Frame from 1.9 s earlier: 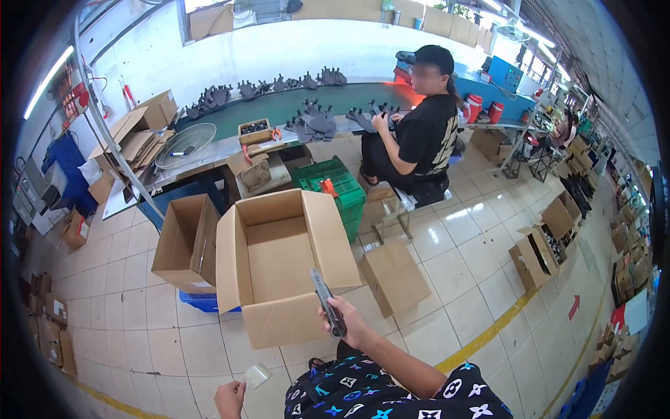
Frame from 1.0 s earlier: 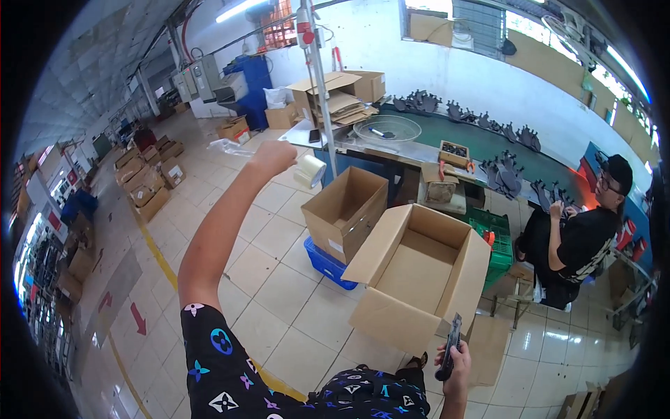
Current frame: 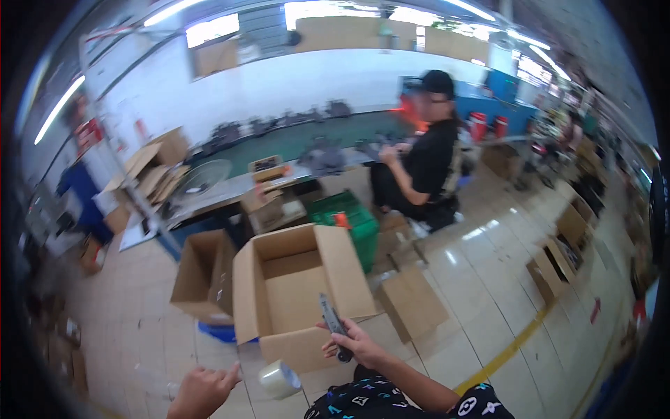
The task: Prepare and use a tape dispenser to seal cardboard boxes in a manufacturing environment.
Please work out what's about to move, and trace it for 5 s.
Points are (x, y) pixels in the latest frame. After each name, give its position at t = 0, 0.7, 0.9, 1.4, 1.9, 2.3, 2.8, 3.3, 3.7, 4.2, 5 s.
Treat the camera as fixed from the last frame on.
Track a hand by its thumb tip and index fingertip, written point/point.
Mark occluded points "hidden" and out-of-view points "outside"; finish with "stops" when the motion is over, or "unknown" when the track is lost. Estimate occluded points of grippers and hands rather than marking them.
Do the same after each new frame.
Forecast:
gray utility knife: (335, 327) (243, 317) (282, 300) (369, 298) (379, 312) (375, 314) (370, 318) (351, 324) (357, 333) (338, 348) (347, 323)
roll of clear packing tape: (280, 379) (274, 402) (269, 394) (282, 388) (285, 397) (285, 392) (288, 395) (287, 392) (292, 389) (253, 359) (191, 291)
crumpled strip of clear tape: (157, 383) (164, 396) (171, 392) (182, 388) (190, 393) (190, 390) (193, 386) (190, 387) (212, 364) (219, 351) (96, 245)
left hand: (233, 383)/(235, 372) (239, 404)/(237, 396) (243, 402)/(237, 397) (256, 399)/(248, 399) (254, 406)/(257, 403) (256, 404)/(257, 402) (261, 404)/(260, 403) (264, 400)/(257, 401) (276, 385)/(272, 387) (289, 380)/(285, 379) (169, 253)/(163, 254)
right hand: (335, 337)/(327, 322) (246, 321)/(235, 314) (289, 304)/(275, 298) (382, 305)/(361, 292) (396, 317)/(369, 307) (392, 316)/(367, 311) (381, 324)/(363, 313) (359, 331)/(347, 321) (362, 334)/(350, 333) (345, 345)/(329, 346) (355, 322)/(339, 322)

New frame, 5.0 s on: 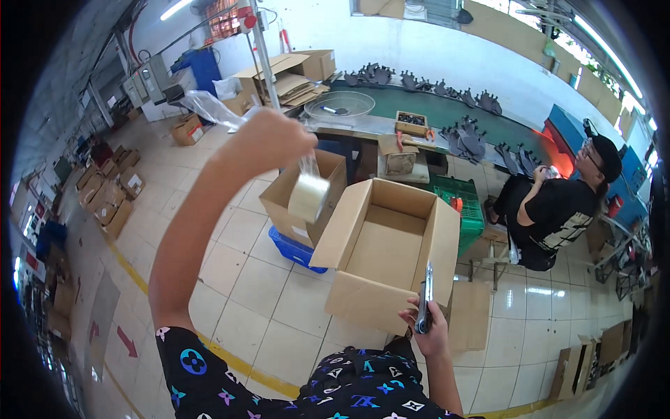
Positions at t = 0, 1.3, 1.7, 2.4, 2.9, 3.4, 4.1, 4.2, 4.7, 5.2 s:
gray utility knife: (426, 299) (450, 294) (411, 318) (392, 391) (387, 398) (384, 408) (412, 396) (421, 375) (394, 361) (445, 348)
roll of clear packing tape: (308, 198) (401, 255) (387, 379) (370, 400) (366, 398) (367, 403) (370, 404) (353, 409) (355, 388) (417, 359)
crumpled strip of clear tape: (217, 110) (245, 120) (240, 319) (282, 370) (282, 369) (279, 376) (364, 396) (383, 374) (353, 255) (302, 341)
left hand: (302, 150)/(295, 148) (367, 191)/(371, 186) (355, 396)/(369, 379) outside outside outside (344, 409)/(354, 384) (364, 344)/(361, 320) (334, 290)/(330, 270) (303, 344)/(298, 339)
right hand: (434, 301)/(419, 294) (452, 300)/(438, 288) (418, 325)/(399, 317) (416, 389)/(399, 386) (406, 397)/(389, 392) (405, 412)/(389, 399) (430, 396)/(417, 387) (424, 381)/(415, 374) (382, 395)/(384, 372) (438, 357)/(442, 346)

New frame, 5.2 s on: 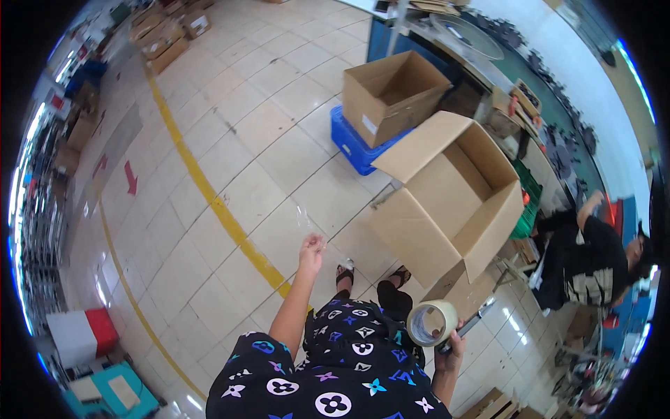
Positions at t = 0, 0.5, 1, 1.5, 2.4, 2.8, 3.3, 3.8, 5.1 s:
gray utility knife: (461, 329) (422, 289) (381, 249) (357, 166) (329, 82) (327, 49) (335, 19) (340, 1) outside
roll of clear packing tape: (431, 323) (391, 300) (364, 269) (343, 181) (319, 88) hidden hidden hidden outside
crumpled strip of clear tape: (317, 237) (290, 272) (260, 239) (251, 211) hidden hidden outside outside hidden
left hand: (317, 241)/(314, 233) (287, 287)/(285, 280) (249, 235)/(252, 240) (256, 217)/(256, 218) (203, 150)/(205, 151) (219, 52)/(221, 54) outside outside outside
right hand: (452, 333)/(458, 324) (407, 302)/(414, 292) (370, 266)/(379, 258) (372, 248)/(366, 247) (322, 88)/(324, 87) (315, 53)/(324, 53) (314, 10)/(321, 14) (334, 2)/(340, 3) outside

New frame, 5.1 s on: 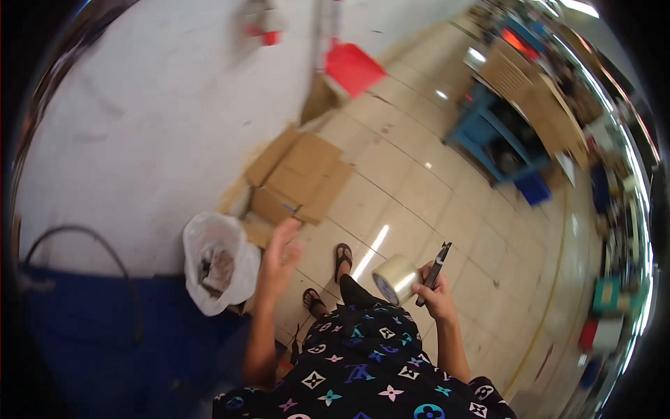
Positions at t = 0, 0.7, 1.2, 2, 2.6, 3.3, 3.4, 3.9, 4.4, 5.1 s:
gray utility knife: (434, 271) (523, 345) (554, 314) (583, 275) (605, 264) (615, 229) (615, 220) (612, 194) (594, 174) (588, 148)
roll of clear packing tape: (397, 280) (526, 327) (551, 302) (575, 267) (599, 256) (611, 223) (610, 217) (607, 191) (599, 166) (599, 173)
left hand: (303, 247)/(293, 223) (530, 317)/(531, 313) (551, 289)/(549, 287) (570, 253)/(568, 254) (593, 235)/(592, 240) (604, 205)/(604, 213) (602, 204)/(600, 209) (599, 185)/(598, 187) (602, 174)/(602, 173) (599, 172)/(599, 172)
right hand: (412, 286)/(423, 279) (517, 343)/(524, 338) (552, 313)/(553, 309) (583, 273)/(583, 273) (604, 261)/(603, 263) (614, 228)/(615, 226) (614, 221)/(616, 219) (612, 195)/(612, 191) (594, 174)/(592, 173) (588, 149)/(586, 148)

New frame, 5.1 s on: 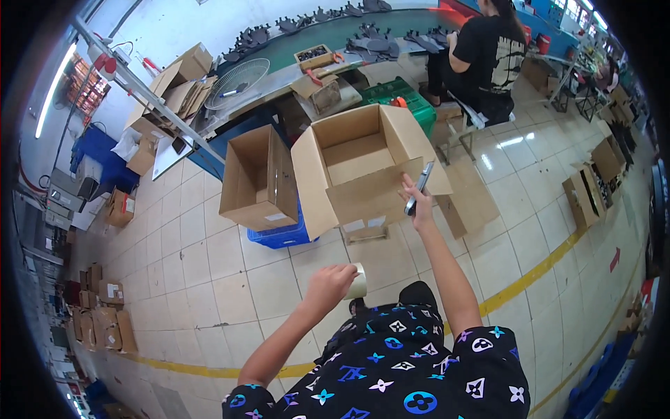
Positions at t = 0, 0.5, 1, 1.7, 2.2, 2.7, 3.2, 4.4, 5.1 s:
gray utility knife: (420, 188) (396, 198) (373, 195) (389, 196) (385, 196) (395, 177) (436, 140) (443, 146) (449, 115)
roll of clear packing tape: (354, 282) (373, 249) (356, 253) (399, 226) (404, 204) (401, 227) (403, 223) (436, 180) (425, 180)
left hand: (356, 276)/(352, 275) (357, 211)/(357, 214) (347, 212)/(346, 216) (325, 219)/(326, 220) (339, 211)/(331, 208) (334, 197)/(346, 207) (315, 209)/(329, 218) (326, 207)/(338, 215) (321, 215)/(337, 221)
right hand: (409, 188)/(406, 183) (395, 236)/(389, 230) (374, 262)/(376, 257) (421, 218)/(414, 214) (418, 208)/(413, 208) (421, 223)/(416, 213) (433, 215)/(421, 211) (456, 175)/(448, 169) (452, 133)/(454, 130)

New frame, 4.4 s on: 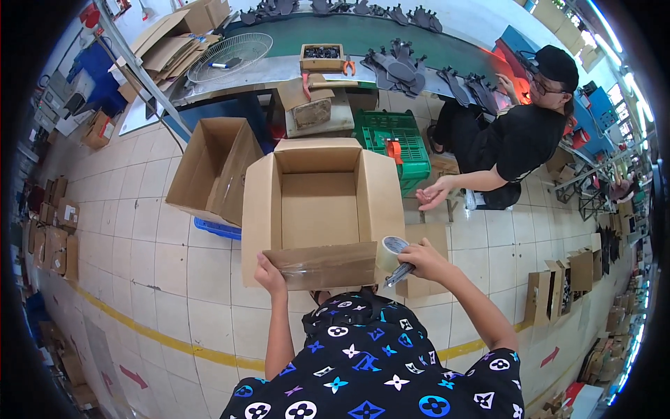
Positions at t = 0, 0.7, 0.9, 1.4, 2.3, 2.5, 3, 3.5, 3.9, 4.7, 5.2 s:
gray utility knife: (398, 274) (440, 200) (443, 194) (476, 107) (476, 107) (476, 107) (476, 107) (476, 107) hidden hidden hidden
roll of clear packing tape: (393, 255) (382, 250) (382, 250) (384, 252) (408, 273) (404, 273) (398, 291) (404, 300) (395, 251) (362, 273) (367, 254)
wide cardboard box with open flaps: (320, 214) (321, 215) (319, 217) (319, 216) (329, 220) (335, 214) (335, 214) (321, 222) (320, 224) (301, 223) (296, 225)
left hand: (259, 254)/(272, 261) (251, 262)/(267, 269) (249, 265)/(266, 271) (250, 261)/(267, 271) (228, 268)/(243, 280) (229, 263)/(244, 277) (397, 258)/(403, 248) (388, 282)/(380, 264) (387, 282)/(372, 271) (340, 298)/(331, 302) (337, 302)/(330, 307)
right hand: (411, 272)/(405, 264) (435, 211)/(440, 207) (437, 203)/(441, 202) (384, 271)/(389, 244) (409, 293)/(416, 286) (403, 292)/(411, 286) (399, 308)/(408, 305) (411, 319)/(418, 317) (408, 275)/(414, 269) (384, 293)/(383, 283) (383, 273)/(384, 269)

